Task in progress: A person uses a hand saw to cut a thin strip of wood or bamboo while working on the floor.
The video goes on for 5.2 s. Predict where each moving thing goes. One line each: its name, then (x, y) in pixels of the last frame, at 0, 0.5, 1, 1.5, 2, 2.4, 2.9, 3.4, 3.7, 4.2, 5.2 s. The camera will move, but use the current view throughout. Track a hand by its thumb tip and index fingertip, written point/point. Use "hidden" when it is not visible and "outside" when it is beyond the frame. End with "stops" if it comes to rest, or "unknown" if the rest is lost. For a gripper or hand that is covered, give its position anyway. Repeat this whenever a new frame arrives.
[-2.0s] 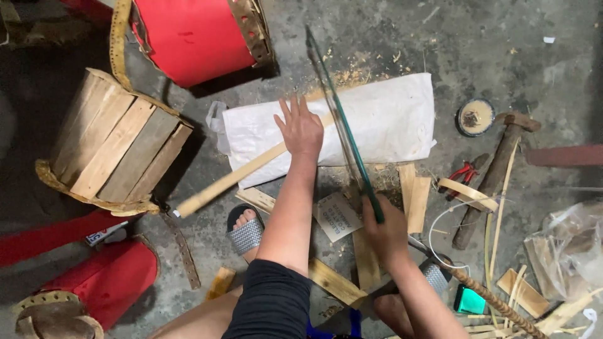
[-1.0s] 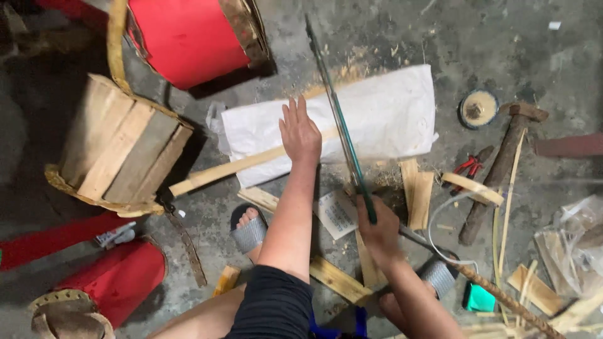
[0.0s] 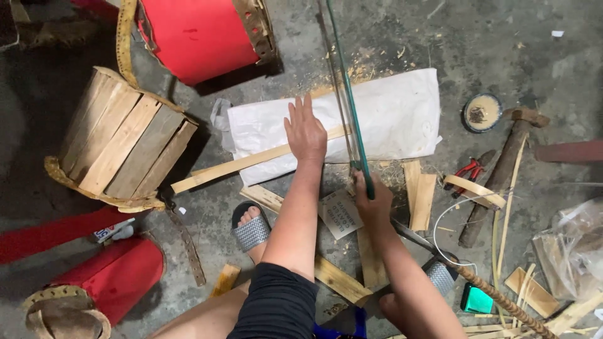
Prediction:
green hacksaw: (348, 87) (344, 115) (350, 109) (358, 123) (357, 115) (359, 118) (350, 108) (355, 121) (352, 121) (350, 118) (347, 114)
long thin bamboo strips: (260, 158) (261, 164) (261, 159) (262, 159) (263, 158) (262, 159) (267, 170) (260, 160) (273, 171) (260, 155) (258, 151)
left hand: (311, 116)/(307, 95) (309, 114)/(305, 94) (313, 118)/(306, 95) (313, 118)/(306, 95) (314, 119)/(306, 95) (313, 119)/(305, 95) (310, 114)/(302, 94) (317, 118)/(316, 108) (317, 123)/(310, 106) (311, 111)/(301, 93) (332, 149)/(324, 123)
right hand: (356, 172)/(354, 179) (367, 200)/(366, 200) (368, 195)/(368, 206) (376, 211)/(373, 216) (370, 206)/(367, 214) (375, 209)/(369, 215) (363, 184)/(365, 201) (378, 204)/(371, 204) (377, 208)/(370, 206) (375, 206)/(370, 200) (363, 193)/(362, 203)

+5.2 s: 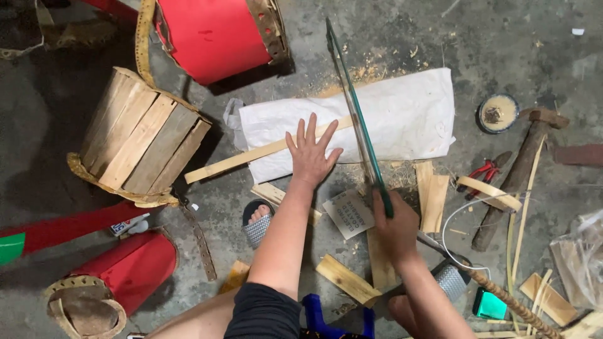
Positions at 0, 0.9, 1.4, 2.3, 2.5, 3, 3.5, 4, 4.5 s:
green hacksaw: (359, 113) (356, 88) (361, 85) (365, 78) (359, 74) (371, 81) (380, 125) (373, 135) (377, 134)
left hand: (343, 148)/(336, 121) (335, 122)/(329, 115) (325, 100)/(319, 89) (325, 105)/(318, 83) (326, 105)/(318, 84) (329, 105)/(320, 83) (326, 112)/(317, 89) stops
right hand: (374, 193)/(373, 203) (373, 165)/(372, 169) (378, 168)/(374, 181) (372, 151)/(371, 163) (374, 148)/(371, 160) (387, 164)/(382, 180) (400, 222)/(395, 213) (395, 234)/(391, 227) (397, 234)/(393, 226)

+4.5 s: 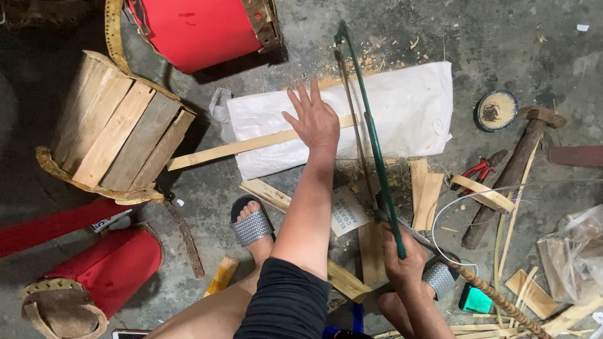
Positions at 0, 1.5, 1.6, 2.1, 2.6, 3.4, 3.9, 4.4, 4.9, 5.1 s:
green hacksaw: (372, 132) (363, 106) (355, 85) (358, 90) (369, 133) (365, 122) (367, 118) (358, 87) (357, 78) (362, 107)
right hand: (389, 235)/(385, 227) (372, 203)/(372, 205) (361, 174)/(360, 177) (367, 189)/(365, 195) (380, 228)/(380, 231) (373, 221)/(376, 221) (376, 216)/(377, 222) (360, 179)/(360, 193) (360, 165)/(357, 167) (366, 205)/(363, 211)

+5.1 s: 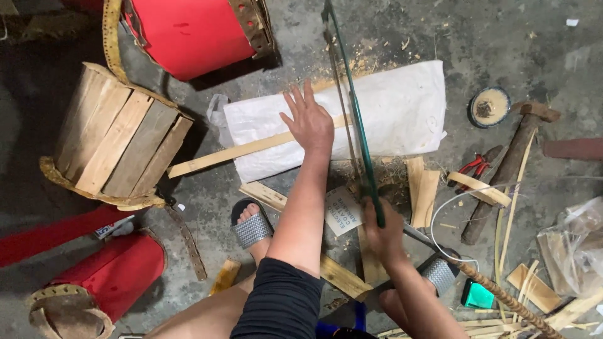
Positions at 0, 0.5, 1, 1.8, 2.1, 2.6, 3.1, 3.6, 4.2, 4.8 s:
green hacksaw: (355, 108) (354, 86) (353, 78) (352, 106) (358, 111) (357, 124) (361, 117) (358, 116) (354, 109) (344, 80)
right hand: (362, 204)/(360, 211) (356, 174)/(355, 188) (359, 166)/(359, 178) (373, 189)/(366, 196) (373, 198)/(367, 205) (380, 210)/(375, 209) (381, 208)/(376, 203) (379, 207)/(372, 207) (374, 190)/(367, 196) (356, 162)/(357, 174)

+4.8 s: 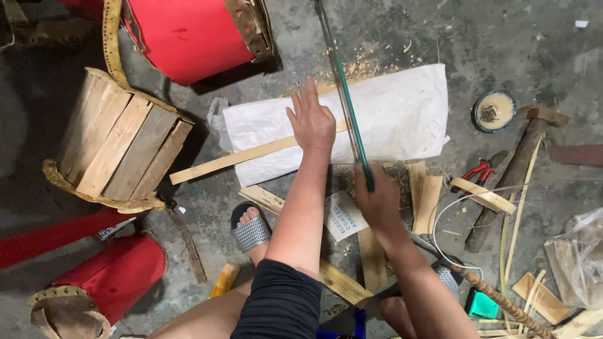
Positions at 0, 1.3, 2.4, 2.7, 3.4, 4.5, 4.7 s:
green hacksaw: (343, 85) (356, 109) (372, 121) (371, 141) (370, 122) (345, 124) (340, 125)
left hand: (318, 106)/(309, 78) (318, 107)/(306, 79) (332, 137)/(328, 120) (319, 141)/(316, 142) (335, 132)/(332, 114) (335, 129)/(337, 130) (337, 132)/(334, 132)
right hand: (354, 168)/(356, 180) (371, 203)/(367, 212) (389, 208)/(378, 223) (394, 250)/(384, 241) (387, 211)/(379, 225) (357, 209)/(360, 206) (350, 210)/(355, 211)

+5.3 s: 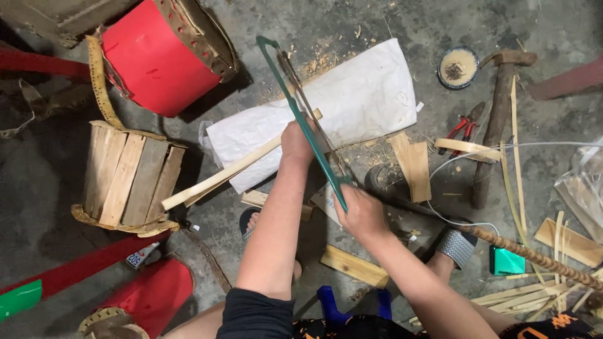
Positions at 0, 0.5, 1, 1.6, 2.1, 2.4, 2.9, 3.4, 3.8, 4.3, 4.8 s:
green hacksaw: (301, 122) (307, 107) (303, 86) (311, 104) (330, 111) (329, 107) (321, 114) (318, 110) (312, 121) (311, 110) (325, 107)
long thin bamboo strips: (243, 164) (245, 166) (244, 165) (268, 194) (246, 155) (247, 163) (253, 172) (248, 162) (250, 162) (247, 160) (248, 167)
left hand: (309, 121)/(309, 128) (308, 126)/(310, 128) (302, 127)/(305, 127) (300, 123)/(302, 127) (298, 124)/(301, 122) (303, 129)/(303, 128) (300, 132)/(303, 134) (301, 128)/(304, 129) (305, 125)/(307, 124) (302, 124)/(303, 126) (303, 131)/(305, 121)
right hand: (333, 196)/(339, 195) (335, 176)/(340, 180) (331, 156)/(334, 159) (341, 174)/(341, 177) (363, 189)/(360, 188) (359, 192)/(359, 192) (354, 191)/(352, 189) (351, 190)/(352, 187) (343, 196)/(344, 192) (339, 185)/(340, 184) (353, 186)/(352, 187)

